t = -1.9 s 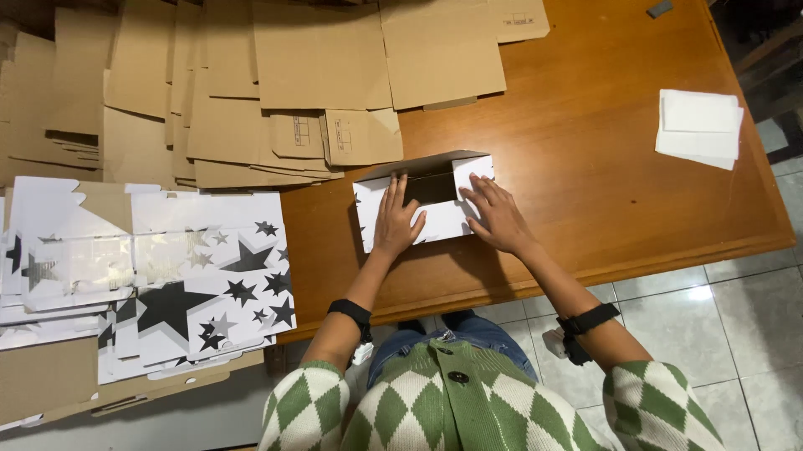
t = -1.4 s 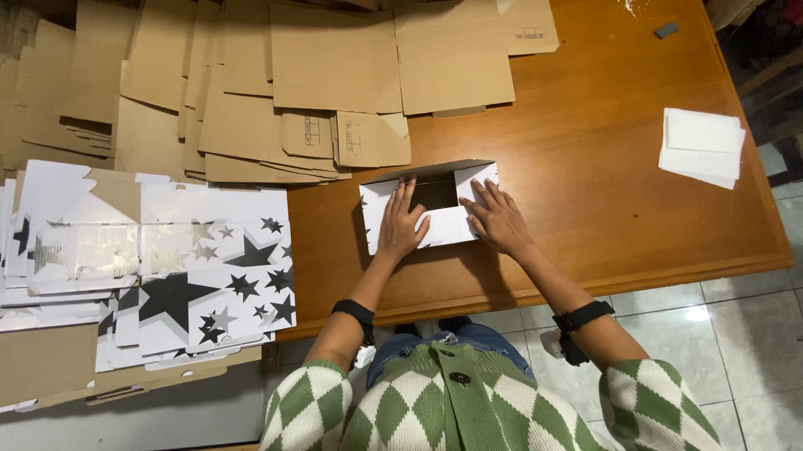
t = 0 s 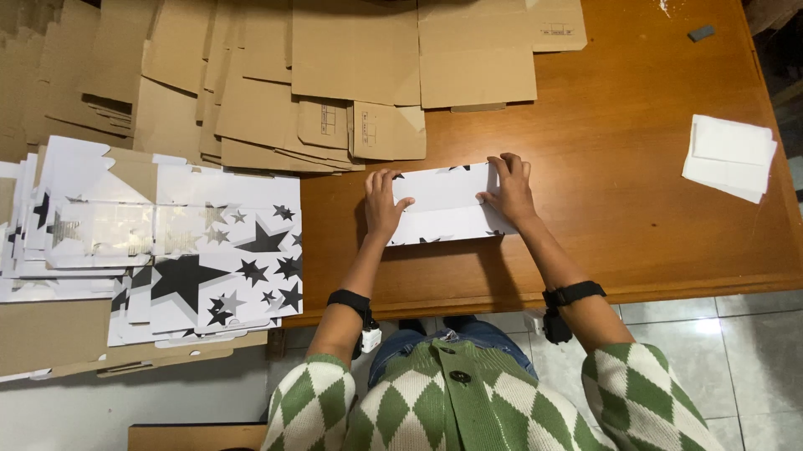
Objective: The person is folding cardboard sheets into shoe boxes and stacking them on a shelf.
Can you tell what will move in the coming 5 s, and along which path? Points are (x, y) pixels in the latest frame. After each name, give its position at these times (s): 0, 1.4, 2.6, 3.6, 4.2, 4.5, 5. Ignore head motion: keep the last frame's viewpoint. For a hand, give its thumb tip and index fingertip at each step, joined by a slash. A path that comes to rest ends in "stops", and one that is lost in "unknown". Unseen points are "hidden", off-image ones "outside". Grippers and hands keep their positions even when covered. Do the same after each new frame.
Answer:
white star-patterned shoe box: (448, 204) (428, 212) (419, 219) (418, 217) (420, 217) (422, 214) (423, 209)
left hand: (414, 203)/(397, 173) (367, 233)/(350, 210) (369, 254)/(351, 233) (369, 255)/(335, 230) (396, 250)/(364, 223) (400, 252)/(369, 225) (408, 253)/(379, 221)
right hand: (479, 197)/(490, 160) (481, 218)/(481, 188) (465, 190)/(477, 142) (462, 245)/(463, 222) (458, 239)/(458, 221) (461, 241)/(460, 223) (461, 241)/(457, 229)

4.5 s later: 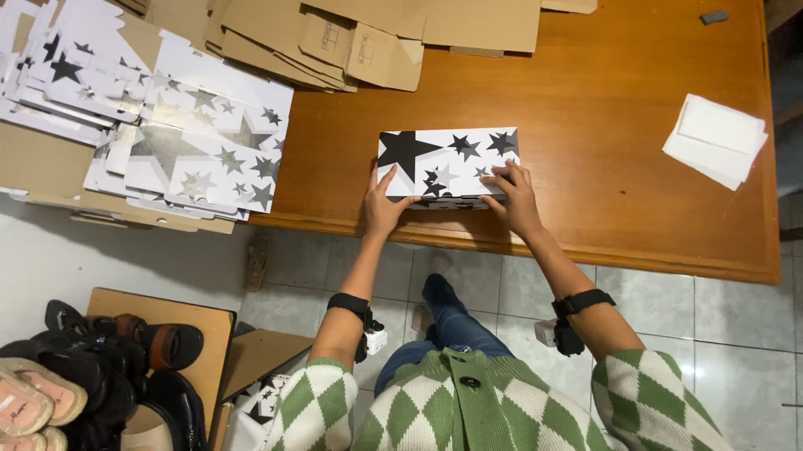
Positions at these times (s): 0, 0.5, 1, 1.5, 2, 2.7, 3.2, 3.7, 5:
white star-patterned shoe box: (448, 165) (451, 161) (455, 157) (459, 156) (458, 158) (457, 159) (462, 159) (461, 182) (297, 394)
left hand: (420, 199)/(396, 167) (427, 202)/(405, 166) (440, 198)/(438, 156) (455, 202)/(441, 158) (456, 200)/(440, 158) (456, 195)/(440, 161) (464, 194)/(443, 162) (471, 222)/(445, 185) (391, 441)/outside
right hand: (481, 199)/(484, 180) (481, 200)/(480, 185) (480, 195)/(474, 184) (465, 200)/(468, 196) (465, 199)/(467, 195) (466, 195)/(469, 184) (471, 189)/(478, 181) (519, 204)/(513, 164) (403, 373)/(359, 357)

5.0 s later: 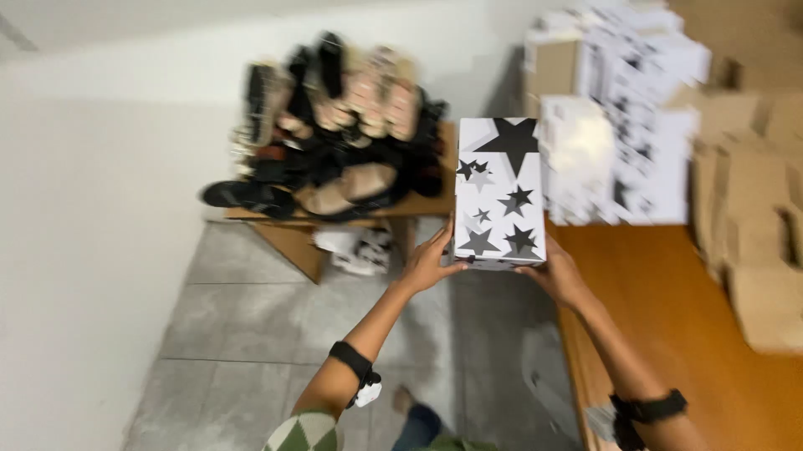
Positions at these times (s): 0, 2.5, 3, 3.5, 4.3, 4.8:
white star-patterned shoe box: (499, 190) outside hidden hidden hidden hidden
left hand: (468, 267)/(456, 209) outside unknown

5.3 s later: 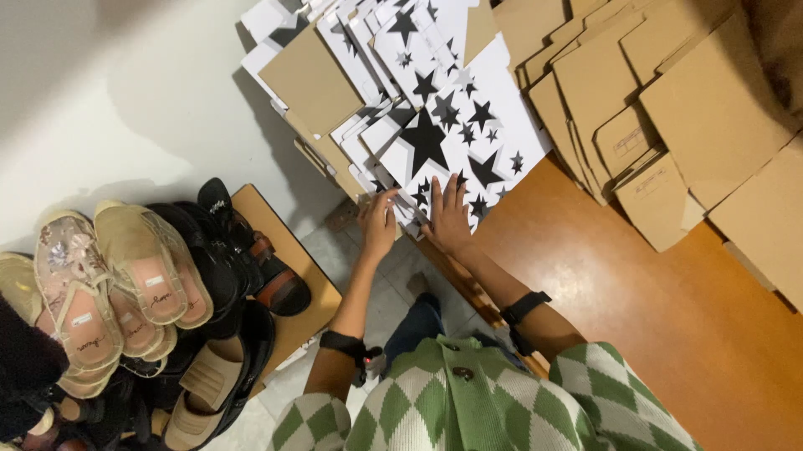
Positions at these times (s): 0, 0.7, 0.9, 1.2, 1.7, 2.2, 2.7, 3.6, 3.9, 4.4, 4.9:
white star-patterned folding shoe box: (458, 132) (424, 119) (443, 137) (512, 211) (569, 234) (572, 242) (559, 259) (582, 192) (629, 193) (616, 254) (642, 259)
left hand: (393, 211)/(397, 195) (396, 205)/(385, 179) (402, 189)/(376, 153) (450, 171)/(440, 122) (477, 181)/(489, 168) (481, 199)/(484, 177) (460, 213)/(465, 195) (455, 157)/(462, 143) (484, 193)/(492, 154) (474, 242)/(504, 237) (533, 240)/(523, 187)
right hand: (426, 229)/(437, 180) (487, 211)/(478, 187) (532, 215)/(519, 187) (585, 222)/(560, 194) (655, 214)/(726, 178) (652, 208)/(612, 209) (629, 212)/(602, 212) (705, 186)/(649, 162) (719, 224)/(693, 165) (655, 262)/(666, 221) (635, 237)/(643, 201)

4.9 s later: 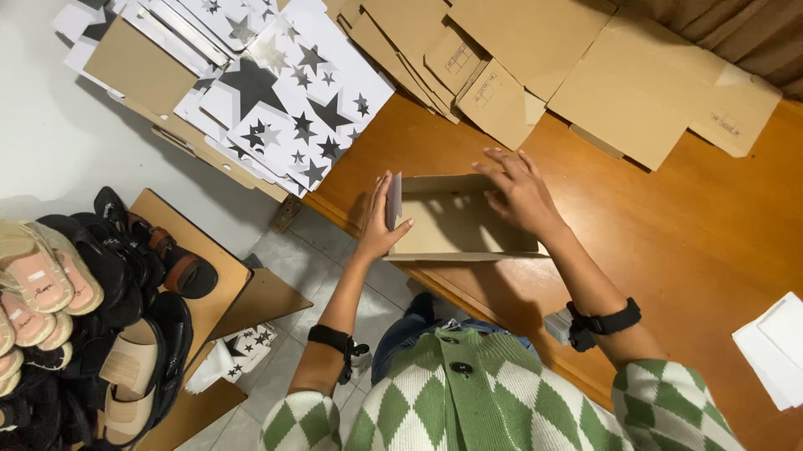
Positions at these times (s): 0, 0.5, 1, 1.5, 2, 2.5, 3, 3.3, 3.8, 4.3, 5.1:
white star-patterned folding shoe box: (464, 219) (456, 203) (455, 182) (458, 174) (464, 177) (466, 174) (461, 176) (465, 176) (454, 179) stops
left hand: (412, 220)/(387, 174) (384, 210)/(379, 197) (378, 182)/(379, 173) (389, 191)/(397, 162) (409, 194)/(408, 170) (402, 183)/(407, 162) (403, 192)/(407, 171) (424, 198)/(424, 173) (448, 208)/(437, 184) (452, 208)/(439, 184) (412, 162)/(404, 149)
right hand: (489, 194)/(480, 160) (485, 250)/(476, 219) (486, 192)/(495, 179) (481, 189)/(490, 179) (486, 196)/(492, 185) (486, 195)/(492, 184) (485, 194)/(490, 182) (501, 171)/(503, 157) (515, 194)/(512, 160) (499, 193)/(492, 178) (495, 163)/(495, 157)

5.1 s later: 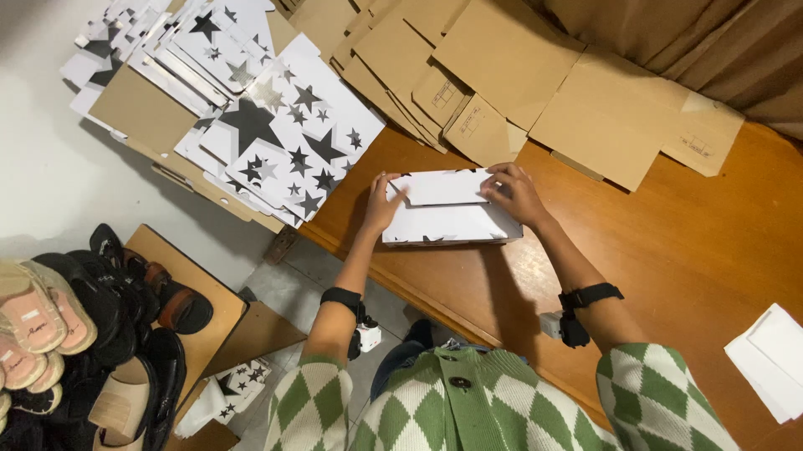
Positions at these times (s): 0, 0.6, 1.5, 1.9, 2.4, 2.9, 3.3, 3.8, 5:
white star-patterned folding shoe box: (449, 207) (451, 208) (425, 220) (413, 234) (412, 221) (419, 225) (413, 224) stops
left hand: (405, 189)/(398, 177) (415, 205)/(390, 173) (359, 212)/(349, 205) (360, 250)/(342, 215) (364, 256)/(356, 243) (406, 246)/(393, 247) (400, 242)/(399, 228) (374, 277)/(363, 267) (364, 269)/(357, 265)
right hand: (485, 190)/(485, 184) (475, 203)/(501, 162) (475, 197)/(488, 185) (463, 236)/(459, 214) (471, 251)/(466, 240) (452, 239)/(444, 232) (448, 228)/(435, 217) (485, 251)/(490, 241) (481, 195)/(485, 172)

